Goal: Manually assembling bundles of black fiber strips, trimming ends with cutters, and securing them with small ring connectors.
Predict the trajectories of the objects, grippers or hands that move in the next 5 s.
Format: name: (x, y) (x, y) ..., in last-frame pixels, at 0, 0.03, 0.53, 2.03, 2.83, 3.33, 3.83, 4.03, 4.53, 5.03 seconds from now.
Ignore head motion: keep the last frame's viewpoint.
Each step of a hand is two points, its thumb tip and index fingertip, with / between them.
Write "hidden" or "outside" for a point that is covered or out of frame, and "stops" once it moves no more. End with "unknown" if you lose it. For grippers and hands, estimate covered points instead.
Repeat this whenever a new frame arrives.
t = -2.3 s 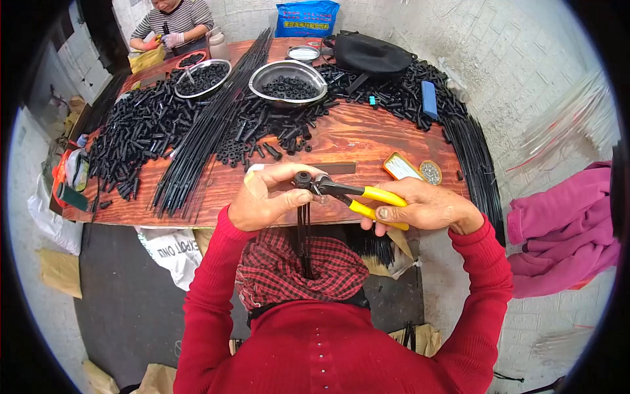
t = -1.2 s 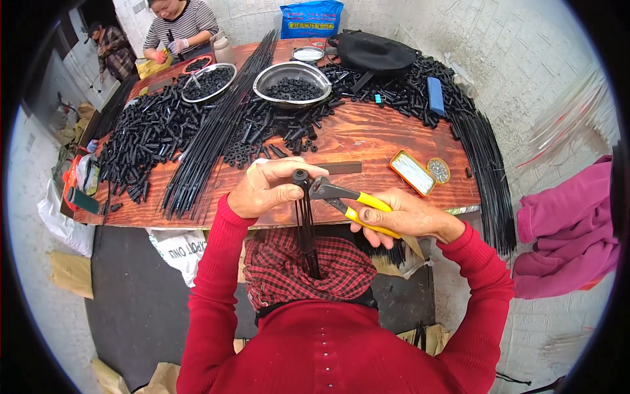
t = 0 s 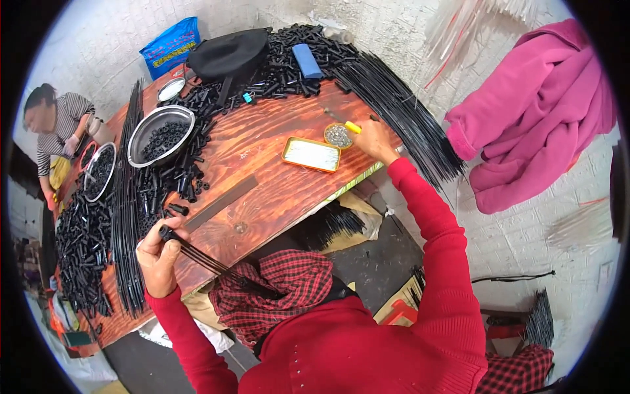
yellow-handled cutters: (345, 124) (338, 124) (335, 133) (338, 105) (225, 195) (222, 204) (229, 201) (225, 223) (216, 221) (215, 187)
left hand: (174, 242)/(174, 221) (177, 241)/(178, 220) (199, 240)/(199, 218) (191, 244)/(190, 222) (215, 251)/(211, 228) (210, 248)/(203, 226) (207, 234)/(198, 216) (203, 234)/(195, 217) (208, 239)/(198, 216) (212, 247)/(196, 207)
right hand: (349, 131)/(354, 130) (348, 132)/(351, 130) (347, 136)/(341, 131) (326, 122)/(329, 128) (218, 234)/(226, 236) (213, 243)/(221, 240) (221, 229)/(224, 219) (223, 235)/(216, 223) (215, 233)/(214, 225) (206, 222)/(207, 224)

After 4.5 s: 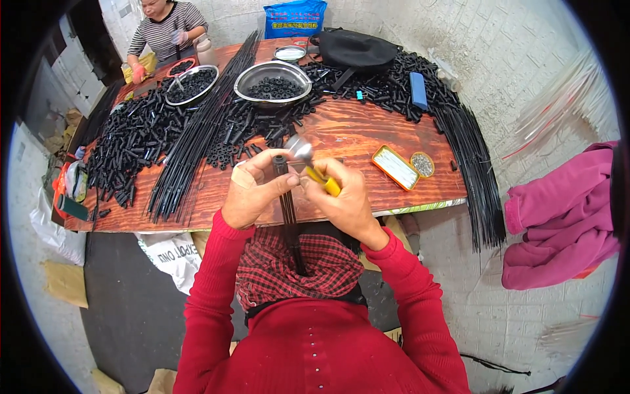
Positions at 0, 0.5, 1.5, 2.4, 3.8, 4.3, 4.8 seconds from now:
yellow-handled cutters: (313, 169) (329, 142) (331, 142) (321, 145) (346, 185) (335, 177) (341, 175)
right hand: (306, 179)/(308, 172) (305, 165)/(303, 168) (304, 168)/(301, 169) (304, 166)/(303, 162) (346, 197)/(345, 205) (341, 194)/(345, 199) (340, 188)/(348, 203)

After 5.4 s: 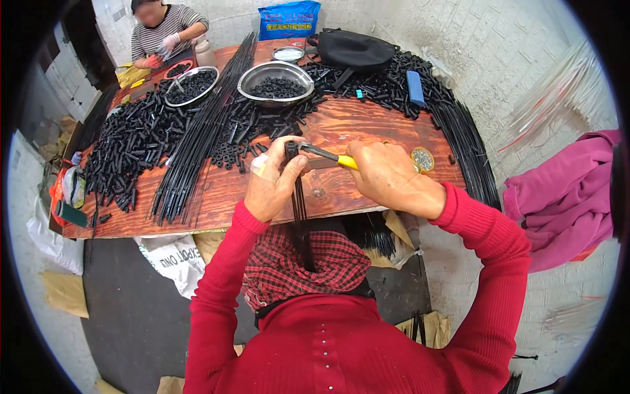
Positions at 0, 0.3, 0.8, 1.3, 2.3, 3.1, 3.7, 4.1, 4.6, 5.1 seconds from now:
yellow-handled cutters: (336, 159) (330, 163) (338, 164) (332, 165) (353, 190) stops
capped bundle of black strips: (299, 205) (292, 209) (298, 210) (297, 212) (209, 197) (201, 133) (193, 144) hidden hidden hidden
steel bowl of black rings: (276, 84) (276, 84) (276, 84) (276, 84) (276, 84) (276, 84) (276, 84) (276, 84) (278, 82) (339, 98)
left hand: (301, 157)/(301, 143) (285, 160)/(295, 146) (294, 165)/(302, 157) (290, 163)/(298, 152) (120, 160)/(136, 151) (190, 140)/(186, 117) (180, 159)/(177, 135) (240, 128)/(240, 99) (253, 107)/(250, 100) (304, 116)/(304, 110)
right hand: (354, 165)/(360, 164) (341, 174)/(349, 168) (353, 176)/(360, 173) (345, 175)/(352, 174) (333, 232)/(330, 224) (264, 242)/(255, 233) (418, 188)/(412, 183) (421, 172)/(418, 166) (423, 181)/(420, 174) (423, 182)/(422, 176)

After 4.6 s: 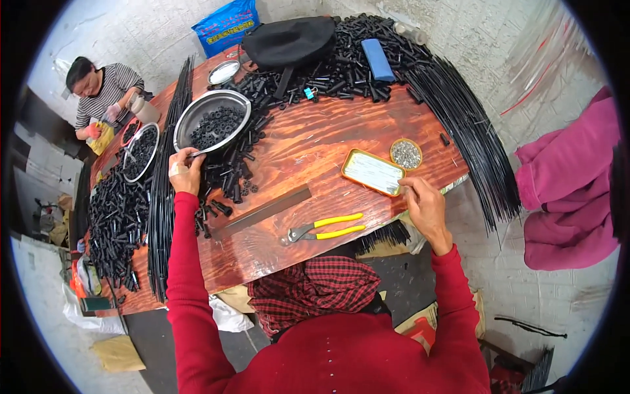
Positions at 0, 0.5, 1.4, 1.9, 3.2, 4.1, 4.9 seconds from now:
steel bowl of black rings: (213, 122) (280, 117) (290, 114) stops
round tin of small metal pieces: (406, 154) (406, 154) (406, 154) (404, 142) (347, 195) (354, 195) (354, 195)
left hand: (201, 157)/(194, 151) (250, 152)/(247, 146) (265, 186)/(264, 169) (256, 220)/(255, 208) (267, 216)/(269, 203) (286, 209)/(291, 195) (282, 211)/(285, 196)
right hand: (411, 190)/(405, 182) (412, 190)/(409, 183) (397, 187)/(398, 184) (417, 146)/(419, 137) (362, 177)/(358, 174) (397, 168)/(399, 161) (464, 141)/(468, 140)

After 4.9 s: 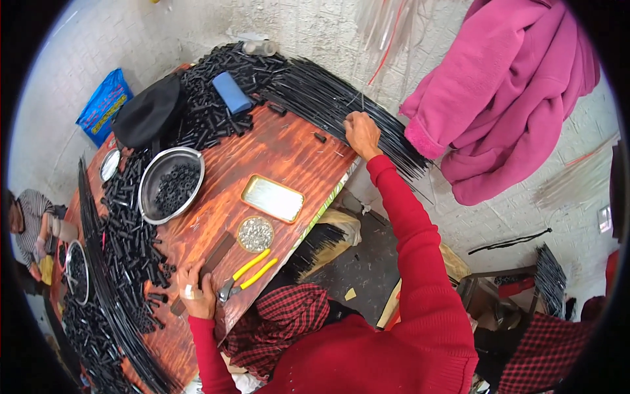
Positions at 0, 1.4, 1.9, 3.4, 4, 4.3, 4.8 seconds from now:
loose bunch of black strips: hidden hidden (372, 110) (122, 258) (123, 267) (121, 280) (151, 296)
left hand: (206, 277)/(201, 262) (208, 278)/(203, 262) (207, 278)/(203, 261) (189, 296)/(182, 285) (161, 282)/(155, 272) (154, 293)/(148, 283) (172, 324)/(167, 317)
right hand: (345, 126)/(349, 123) (366, 117)/(374, 115) (369, 108)/(377, 108) (92, 235)/(114, 257) (108, 263)/(126, 276) (114, 287)/(120, 287) (156, 317)/(159, 314)

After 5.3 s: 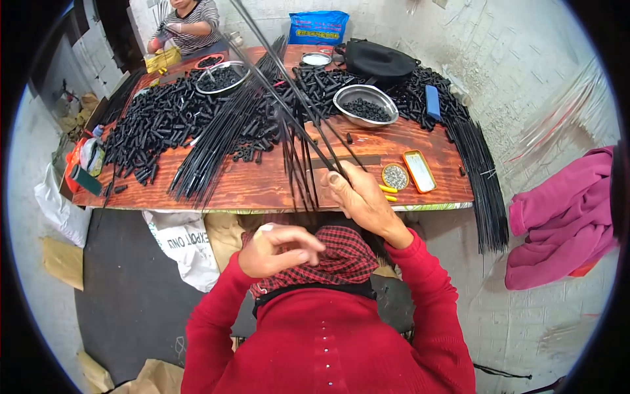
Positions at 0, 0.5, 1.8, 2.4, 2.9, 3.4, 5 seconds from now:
loose bunch of black strips: (315, 148) (303, 141) (293, 127) (297, 137) (275, 137) (277, 136) (273, 131)
single black strip: hidden hidden hidden (320, 138) (407, 111) (351, 150) (499, 146)
left hand: (306, 252)/(317, 246) (316, 165)/(318, 163) (308, 142)/(304, 138) (311, 146)/(309, 142) (291, 148)/(290, 143) (293, 146)/(293, 138) (292, 144)/(289, 138)
right hand: (330, 176)/(328, 183) (327, 184)/(329, 170) (316, 170)/(322, 159) (330, 158)/(327, 163) (405, 129)/(398, 132) (357, 162)/(349, 169) (499, 157)/(497, 158)

